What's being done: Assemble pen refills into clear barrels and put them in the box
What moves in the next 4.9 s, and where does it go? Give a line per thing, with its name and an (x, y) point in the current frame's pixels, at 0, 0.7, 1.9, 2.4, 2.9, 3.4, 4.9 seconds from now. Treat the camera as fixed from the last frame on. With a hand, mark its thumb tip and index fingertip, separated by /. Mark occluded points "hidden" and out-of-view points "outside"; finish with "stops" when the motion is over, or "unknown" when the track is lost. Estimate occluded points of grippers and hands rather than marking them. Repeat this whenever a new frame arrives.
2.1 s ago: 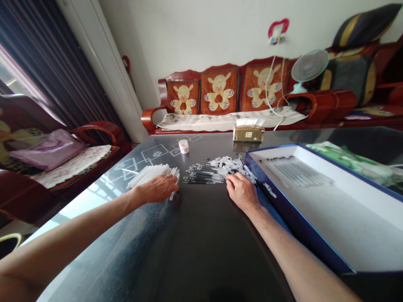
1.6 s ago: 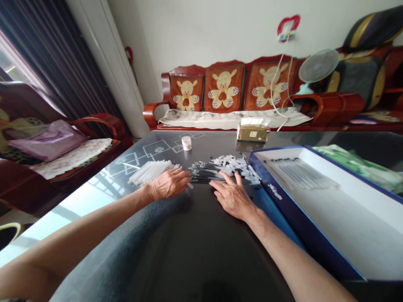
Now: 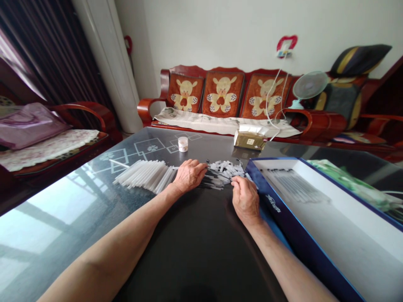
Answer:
clear pen barrel: (205, 169) (220, 180) (221, 181) stops
black pen refill: (220, 175) (231, 183) hidden hidden hidden hidden hidden
left hand: (206, 170)/(206, 167) (218, 184)/(227, 178) (219, 184)/(218, 184) (219, 186)/(220, 185) (220, 186)/(219, 182) (223, 188)/(221, 185) (221, 187)/(222, 180)
right hand: (236, 183)/(231, 181) (233, 183)/(232, 177) (227, 183)/(225, 179) (226, 183)/(224, 181) (224, 184)/(223, 181) (227, 179)/(225, 191) (225, 182)/(222, 187)

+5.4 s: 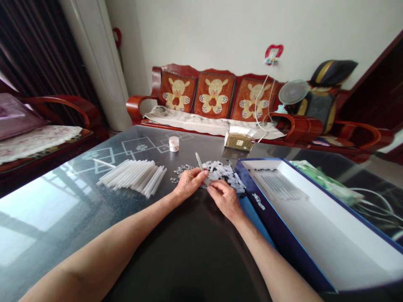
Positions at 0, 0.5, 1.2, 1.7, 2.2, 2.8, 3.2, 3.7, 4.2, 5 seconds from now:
clear pen barrel: (201, 167) (197, 165) (207, 179) (209, 181) (207, 181) (209, 183) stops
translucent pen cap: hidden hidden hidden hidden (227, 177) (218, 181) (214, 182) (217, 182) (216, 183) hidden
left hand: (208, 172)/(208, 177) (194, 168)/(198, 165) (207, 179)/(199, 181) (208, 181)/(200, 184) (208, 181)/(201, 183) (208, 183)/(202, 184) (208, 186)/(204, 186) (207, 184)/(207, 187) (207, 185)/(204, 189) (207, 183)/(210, 179)
right hand: (209, 187)/(208, 188) (213, 189)/(208, 185) (238, 189)/(232, 187) (241, 191)/(235, 192) (227, 182)/(225, 179) (220, 185)/(216, 182) (219, 186)/(213, 184) (219, 182)/(218, 179) (219, 182)/(217, 181) (215, 186)/(212, 183)

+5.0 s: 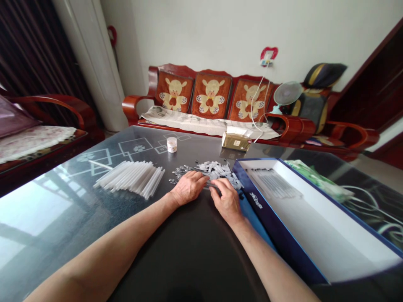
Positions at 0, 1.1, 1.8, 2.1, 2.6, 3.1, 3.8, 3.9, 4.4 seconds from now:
clear pen barrel: (209, 182) (270, 180) hidden hidden hidden hidden hidden hidden hidden
clear pen barrel: hidden hidden hidden hidden hidden (164, 187) (171, 198) (178, 195) (197, 169)
black pen refill: hidden hidden hidden hidden hidden hidden hidden (202, 178) (211, 170)
left hand: (205, 184)/(208, 179) (194, 174)/(202, 165) (194, 176)/(200, 171) (194, 174)/(198, 169) (161, 177)/(158, 179) (162, 181)/(163, 184) (170, 195)/(169, 196) (176, 193)/(175, 192) (193, 173)/(197, 168)
right hand: (213, 186)/(210, 183) (271, 188)/(268, 190) (214, 184)/(210, 182) (211, 185)/(207, 182) (209, 186)/(205, 186) (206, 190)/(203, 191) (210, 186)/(207, 189) (213, 183)/(210, 185) (227, 178)/(221, 173)

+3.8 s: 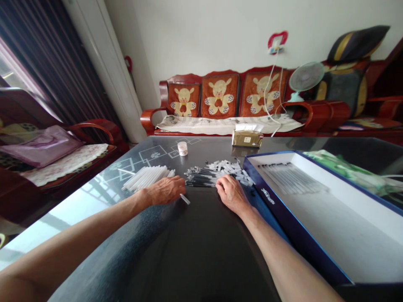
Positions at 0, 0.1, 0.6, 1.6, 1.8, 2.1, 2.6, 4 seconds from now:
clear pen barrel: (183, 197) (188, 193) (206, 169) (213, 174) (218, 175) (215, 172) stops
black pen refill: hidden (211, 177) (218, 169) (221, 174) (224, 175) hidden hidden hidden
left hand: (182, 194)/(181, 195) (186, 191)/(186, 191) (202, 173)/(205, 168) (207, 178)/(214, 172) (209, 182)/(220, 174) (208, 178)/(216, 169) (207, 178)/(214, 170) (213, 180)/(215, 175)
right hand: (219, 184)/(217, 187) (221, 181)/(219, 183) (235, 175)/(228, 171) (228, 175)/(228, 173) (229, 174)/(231, 173) (226, 178)/(221, 171) (240, 182)/(234, 179) (238, 184)/(232, 177)

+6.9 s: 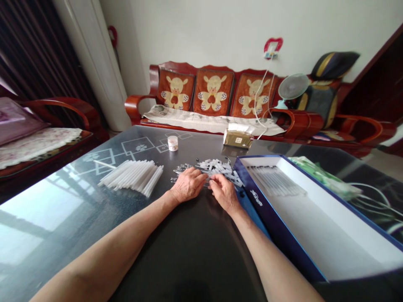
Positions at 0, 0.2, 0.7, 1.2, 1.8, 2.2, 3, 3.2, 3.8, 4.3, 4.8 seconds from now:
clear pen barrel: (208, 179) (208, 180) (208, 177) (195, 168) (200, 169) (208, 175) (206, 178) (207, 179) (207, 176) (282, 173) (269, 181)
left hand: (205, 181)/(207, 177) (206, 182)/(208, 178) (206, 179)/(206, 174) (200, 167)/(199, 162) (200, 174)/(203, 169) (205, 179)/(206, 174) (205, 181)/(199, 185) (204, 181)/(199, 185) (204, 178)/(203, 175) (197, 173)/(203, 162) (196, 173)/(204, 166)
right hand: (211, 181)/(210, 181) (212, 178)/(210, 186) (214, 177)/(212, 179) (198, 187)/(196, 190) (223, 189)/(218, 187) (218, 173)/(220, 172) (212, 177)/(215, 177) (212, 177)/(215, 178) (210, 179)/(211, 178) (285, 179)/(282, 181) (273, 182)/(276, 185)

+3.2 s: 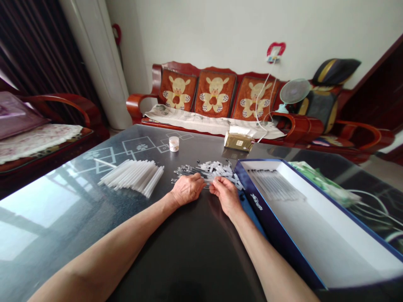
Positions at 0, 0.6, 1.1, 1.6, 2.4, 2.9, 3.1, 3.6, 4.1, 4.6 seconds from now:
clear pen barrel: (207, 181) (208, 178) (282, 177) (269, 185) hidden hidden hidden hidden hidden hidden
clear pen barrel: hidden hidden hidden hidden hidden hidden hidden (158, 173) (186, 173) (193, 168)
left hand: (205, 184)/(199, 187) (205, 180)/(204, 177) (198, 175)/(204, 164) (197, 175)/(205, 168) (197, 174)/(201, 169) (159, 175)/(157, 173) (157, 179)/(156, 176) (156, 176)/(160, 176) (181, 174)/(188, 169) (188, 173)/(191, 169)
right hand: (213, 180)/(215, 181) (211, 182)/(211, 181) (285, 184)/(282, 186) (273, 186)/(275, 190) (219, 189)/(215, 188) (219, 190)/(214, 191) (219, 190)/(214, 191) (216, 191)/(211, 187) (212, 194)/(210, 189) (218, 189)/(216, 190)

